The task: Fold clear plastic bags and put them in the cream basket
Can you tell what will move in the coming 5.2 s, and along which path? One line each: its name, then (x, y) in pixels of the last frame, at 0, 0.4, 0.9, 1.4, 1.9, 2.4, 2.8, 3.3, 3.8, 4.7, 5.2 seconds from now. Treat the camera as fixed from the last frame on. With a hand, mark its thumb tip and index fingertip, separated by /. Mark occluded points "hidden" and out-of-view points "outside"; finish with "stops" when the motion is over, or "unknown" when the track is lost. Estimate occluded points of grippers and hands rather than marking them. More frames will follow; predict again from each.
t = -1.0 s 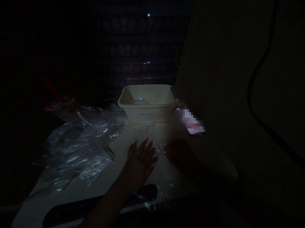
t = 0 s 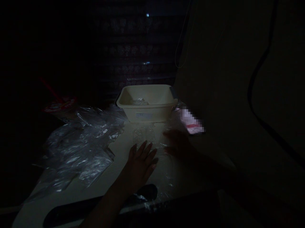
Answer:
left hand: (155, 165)/(158, 151) (155, 166)/(158, 150) (156, 168)/(161, 154) (157, 175)/(162, 157) unknown
right hand: (165, 149)/(164, 135) (164, 146)/(163, 134) (164, 153)/(162, 134) (166, 149)/(164, 132) (165, 147)/(163, 133) (165, 156)/(162, 134) (169, 163)/(162, 136) (169, 140)/(163, 131) (175, 172)/(167, 158) unknown

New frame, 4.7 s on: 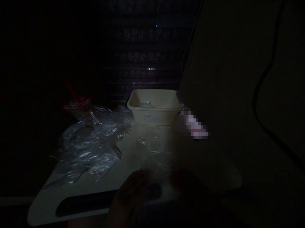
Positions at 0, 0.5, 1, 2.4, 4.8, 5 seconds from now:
clear plastic bag: (156, 165) (156, 161) (156, 160) (157, 160) (154, 159) (154, 158)
left hand: (142, 197)/(151, 182) (146, 189)/(156, 181) (144, 170)/(147, 174) (140, 168)/(138, 159) (148, 176)/(145, 159) (146, 170)/(143, 158)

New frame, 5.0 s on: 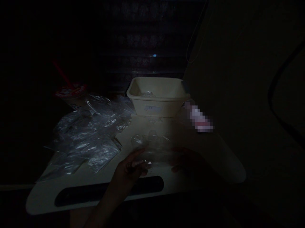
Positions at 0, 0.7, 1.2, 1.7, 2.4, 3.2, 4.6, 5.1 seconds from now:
left hand: (147, 163)/(144, 150) (144, 162)/(140, 152) (137, 165)/(136, 155) (140, 161)/(143, 146) (142, 167)/(144, 150) (145, 163)/(148, 145) (150, 164)/(149, 146) (151, 165)/(144, 145)

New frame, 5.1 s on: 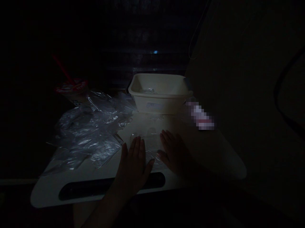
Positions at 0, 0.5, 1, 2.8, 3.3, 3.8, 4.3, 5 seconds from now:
clear plastic bag: (152, 150) (152, 150) (152, 150) (154, 131) (153, 132) (152, 132) (152, 131) (153, 128)
left hand: (152, 161)/(145, 142) (152, 160)/(145, 142) (156, 157)/(148, 139) (143, 134)/(144, 124) (148, 125)/(149, 126) (146, 124)/(146, 125) (146, 125)/(146, 126) (144, 126)/(144, 127)
right hand: (158, 154)/(159, 137) (160, 152)/(162, 135) (160, 152)/(162, 135) (175, 114)/(157, 121) (169, 119)/(155, 124) (164, 125)/(161, 125) (165, 126)/(164, 126) (167, 125)/(164, 125)

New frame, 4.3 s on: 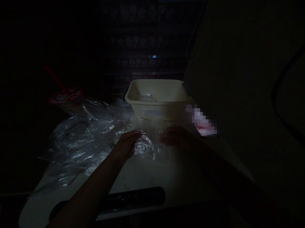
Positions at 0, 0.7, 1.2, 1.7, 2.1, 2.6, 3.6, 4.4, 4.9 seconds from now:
left hand: (144, 135)/(145, 135) (142, 136)/(142, 137) (143, 137)/(143, 136) (138, 139)/(141, 141) (143, 140)/(145, 131) (147, 150)/(147, 136) (145, 152)/(147, 137) (148, 151)/(147, 137) (148, 151)/(147, 137)

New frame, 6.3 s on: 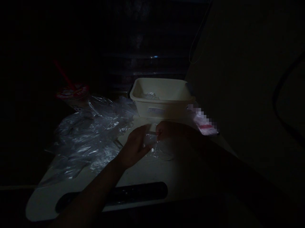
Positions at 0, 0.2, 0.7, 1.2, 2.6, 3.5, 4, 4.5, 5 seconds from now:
clear plastic bag: (155, 144) (152, 142) (151, 138) (150, 137) (150, 141) (150, 139) (150, 139) (147, 140) (148, 139)
left hand: (151, 146)/(148, 127) (140, 131)/(141, 124) (145, 136)/(144, 141) (147, 138)/(145, 140) (143, 138)/(146, 139) (149, 150)/(156, 135) (148, 150)/(149, 135) stops

